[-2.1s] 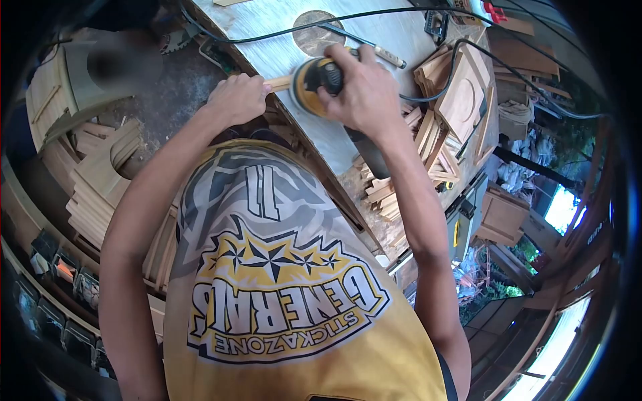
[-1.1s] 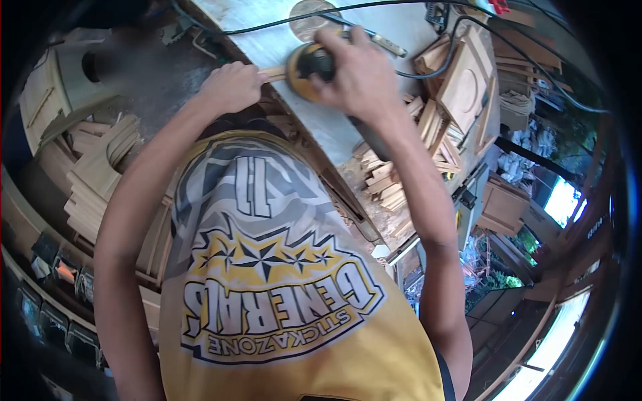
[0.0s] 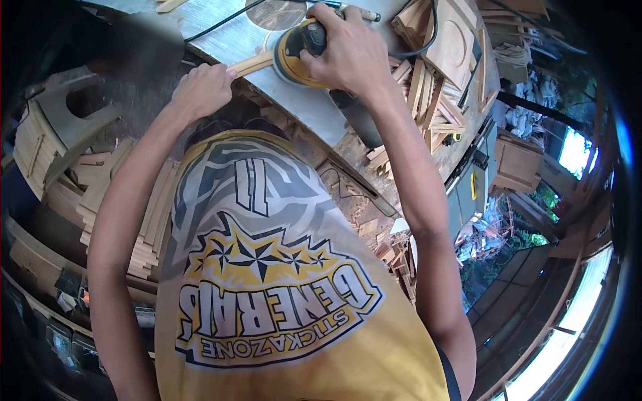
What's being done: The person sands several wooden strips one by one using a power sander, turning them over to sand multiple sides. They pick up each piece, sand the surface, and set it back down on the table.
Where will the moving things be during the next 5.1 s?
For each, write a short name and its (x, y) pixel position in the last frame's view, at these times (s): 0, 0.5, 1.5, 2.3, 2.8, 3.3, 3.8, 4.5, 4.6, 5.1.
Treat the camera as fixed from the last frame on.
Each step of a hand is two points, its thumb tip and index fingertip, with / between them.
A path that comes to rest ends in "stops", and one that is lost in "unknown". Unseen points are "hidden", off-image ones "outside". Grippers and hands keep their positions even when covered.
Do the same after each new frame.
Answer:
yellow and black power sander: (304, 52) (271, 58) (346, 42) (357, 49) (361, 12) (358, 20) (358, 46) (278, 45) (269, 49) (307, 32)
curved wooden strip: (249, 66) (239, 69) (490, 58) hidden hidden hidden hidden hidden hidden hidden
curved wooden strip: (173, 4) (173, 4) (173, 4) (173, 4) outside (241, 11) (240, 82) (254, 72) (254, 73) (272, 74)
left hand: (231, 70)/(218, 80) (233, 68)/(221, 78) (445, 135)/(413, 56) (439, 127)/(433, 115) outside outside (241, 75)/(231, 98) (236, 46)/(219, 78) (234, 47)/(219, 76) (226, 47)/(219, 71)
right hand: (309, 52)/(316, 13) (267, 58)/(271, 13) (337, 23)/outside (336, 25)/outside (348, 7)/outside (350, 20)/(385, 7) (352, 52)/(372, 22) (279, 42)/(282, 1) (272, 45)/(275, 3) (306, 29)/outside

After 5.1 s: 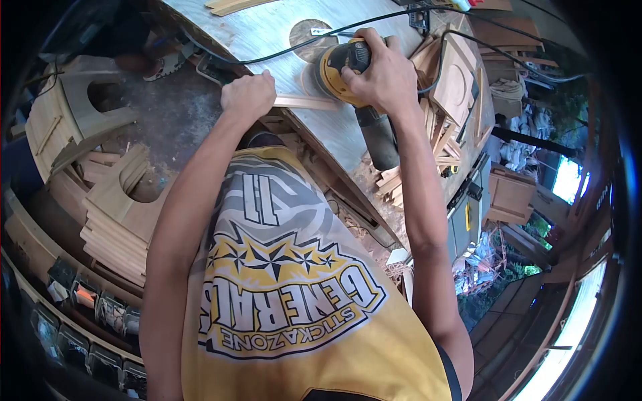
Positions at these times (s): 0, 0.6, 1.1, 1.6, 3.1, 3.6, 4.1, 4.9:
yellow and black power sander: (347, 70) (308, 90) (315, 107) (314, 114) (323, 105) (314, 110) (372, 93) (377, 79)
curved wooden strip: (296, 102) (290, 102) (286, 102) (285, 99) (283, 103) (283, 102) (275, 85) (448, 59)
left hand: (270, 70)/(257, 91) (279, 65)/(260, 86) (280, 70)/(262, 90) (279, 69)/(262, 88) (284, 71)/(262, 85) (286, 72)/(265, 91) (243, 106)/(227, 115) (442, 129)/(427, 91)
right hand: (347, 67)/(360, 35) (309, 88)/(317, 54) (320, 108)/(325, 73) (322, 115)/(323, 80) (326, 108)/(333, 73) (322, 111)/(328, 77) (378, 88)/(389, 61) (371, 86)/(386, 59)

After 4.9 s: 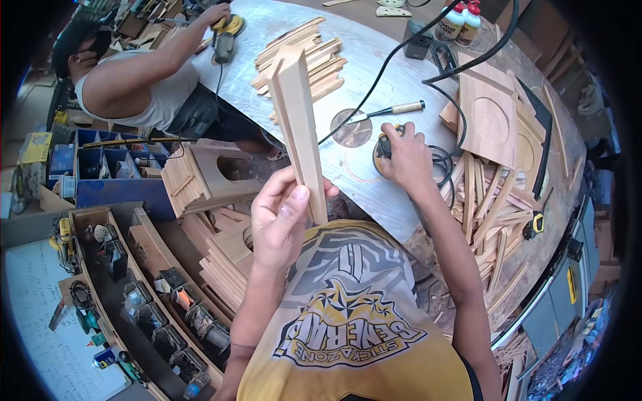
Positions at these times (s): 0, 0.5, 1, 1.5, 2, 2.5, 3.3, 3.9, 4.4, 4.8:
yellow and black power sander: (387, 149) (391, 154) (392, 157) (397, 156) (394, 163) (346, 167) (334, 168) (331, 172) (381, 167) (327, 172)
curved wooden strip: (300, 135) (308, 125) (313, 140) (319, 161) (315, 176) (325, 176) (323, 174) (322, 176) stops
left hand: (299, 188)/(311, 163) (329, 172)/(318, 141) (309, 144)/(296, 111) (301, 165)/(296, 160) (275, 162)/(284, 168) (277, 174)/(296, 180) (277, 173)/(296, 176) (277, 174)/(295, 175) (273, 179)/(289, 180) (275, 172)/(289, 172)
right hand: (386, 158)/(387, 129) (390, 166)/(390, 134) (392, 165)/(394, 136) (393, 162)/(399, 133) (395, 161)/(406, 135) (353, 166)/(346, 137) (346, 178)/(328, 157) (343, 181)/(325, 161) (390, 173)/(378, 148) (335, 173)/(323, 150)

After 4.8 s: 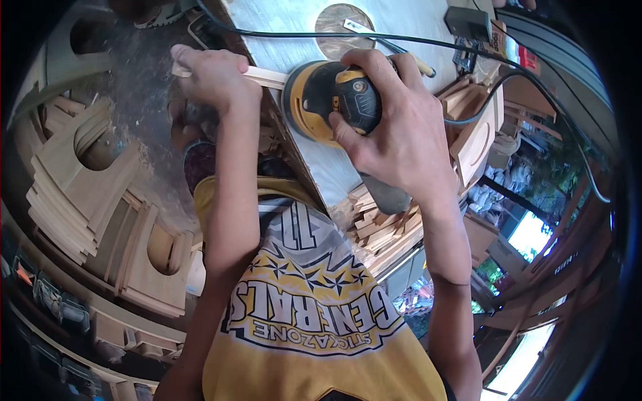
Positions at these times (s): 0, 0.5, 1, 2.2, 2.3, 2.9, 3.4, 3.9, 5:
yellow and black power sander: (331, 101) (327, 102) (400, 104) (418, 104) (423, 113) (566, 199) (544, 203) (534, 202) (504, 187)
curved wooden strip: (258, 76) (268, 79) hidden (573, 145) (535, 46) (568, 106) (557, 114) (582, 86) hidden
left hand: (173, 45)/(203, 53) (186, 43)/(216, 58) unknown
right hand: (347, 113)/(353, 61) (343, 110)/(348, 55) (396, 112)/(415, 74) (410, 101)/(441, 86) (420, 114)/(450, 97) (538, 215)/(573, 209) (515, 222)/(554, 209) (516, 216)/(550, 212) (495, 205)/(523, 199)

